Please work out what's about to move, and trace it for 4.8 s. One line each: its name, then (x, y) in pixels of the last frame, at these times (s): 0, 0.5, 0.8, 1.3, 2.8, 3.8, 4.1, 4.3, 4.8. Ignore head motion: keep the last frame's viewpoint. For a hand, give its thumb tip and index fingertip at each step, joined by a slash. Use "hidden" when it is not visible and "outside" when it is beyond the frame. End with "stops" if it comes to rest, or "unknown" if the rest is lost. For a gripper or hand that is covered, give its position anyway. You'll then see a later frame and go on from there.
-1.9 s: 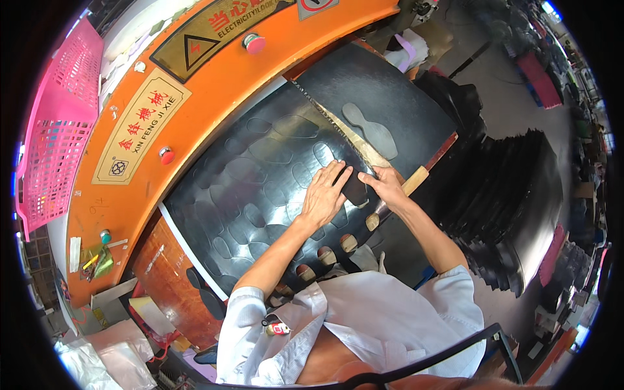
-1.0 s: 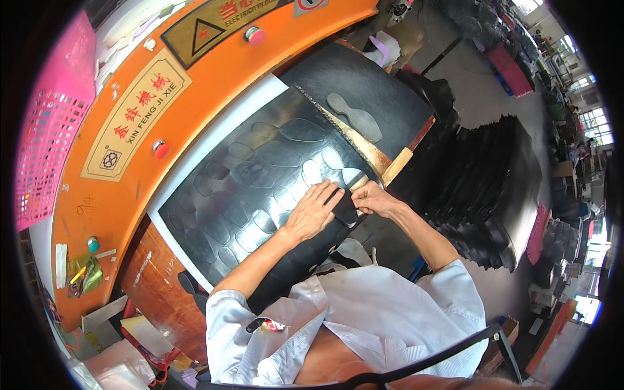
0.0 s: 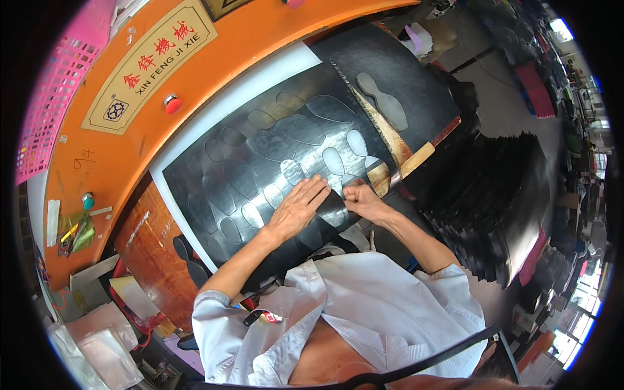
black die-cut rubber sheet: (279, 174) (279, 172) (278, 172) (276, 172) (277, 178) (283, 180) (282, 182) (280, 186) (285, 184)
stack of black sole cutouts: (321, 200) (321, 193) (280, 153) (298, 217) (279, 236) (259, 255) (196, 241) (179, 263) (239, 272)
left hand: (314, 209)/(329, 186) (323, 209)/(334, 186) (288, 158)/(300, 153) (296, 236)/(315, 214) (283, 251)/(290, 231) (263, 271)/(271, 250) (205, 242)/(212, 227) (200, 258)/(192, 238) (249, 292)/(250, 271)
right hand: (339, 205)/(347, 207) (344, 193)/(345, 201) (341, 193)/(337, 200) (317, 224)/(316, 222) (303, 236)/(299, 239) (282, 253)/(288, 256) (279, 253)/(289, 251) (271, 270)/(273, 265) (265, 280)/(262, 281)

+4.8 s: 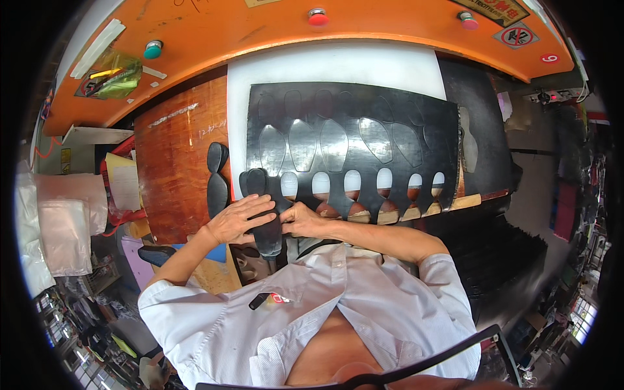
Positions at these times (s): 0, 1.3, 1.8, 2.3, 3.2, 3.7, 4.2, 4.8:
black die-cut rubber sheet: (351, 156) (344, 151) (346, 153) (356, 161) (371, 160) (366, 168) (363, 168) (359, 167)
stack of black sole cutouts: (261, 212) (191, 188) (193, 189) (199, 187) stops
stack of black sole cutouts: hidden hidden hidden hidden (433, 164) (397, 97) (404, 176) (408, 154)
left hand: (257, 236)/(274, 216) (193, 207)/(193, 190) (195, 177)/(171, 173) (250, 145)/(246, 127) (428, 181)/(440, 156) (399, 91)/(409, 96) (399, 196)/(418, 175) (406, 166)/(406, 164)
right hand: (280, 232)/(275, 232) (286, 224)/(283, 229) (283, 225)/(281, 229) (289, 225)/(288, 224) (452, 174)/(446, 173) (452, 181)/(449, 184) (417, 193)/(415, 194) (423, 180)/(417, 194)

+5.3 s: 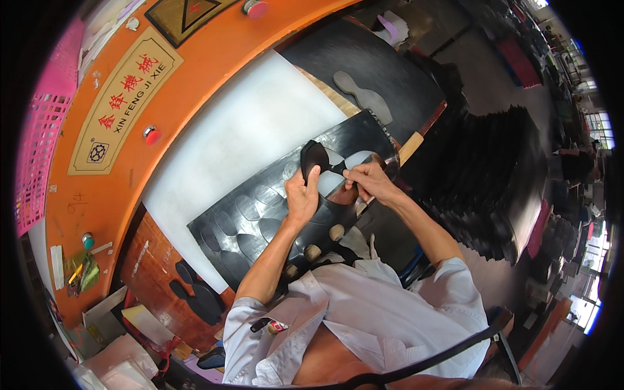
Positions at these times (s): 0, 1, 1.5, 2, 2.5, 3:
black die-cut rubber sheet: (289, 203) (289, 205) (297, 207) (299, 215) (295, 217) (300, 213)
stack of black sole cutouts: (314, 161) (310, 165) (216, 155) (310, 215) (314, 209) (289, 236)
left hand: (316, 167)/(315, 170) (303, 161)/(307, 161) (242, 152)/(240, 140) (308, 225)/(323, 205) (318, 217)/(316, 196) (282, 242)/(296, 223)
right hand: (344, 171)/(350, 187) (346, 178)/(349, 191) (350, 189)/(355, 185) (332, 216)/(337, 212) (335, 198)/(329, 199) (327, 234)/(326, 217)

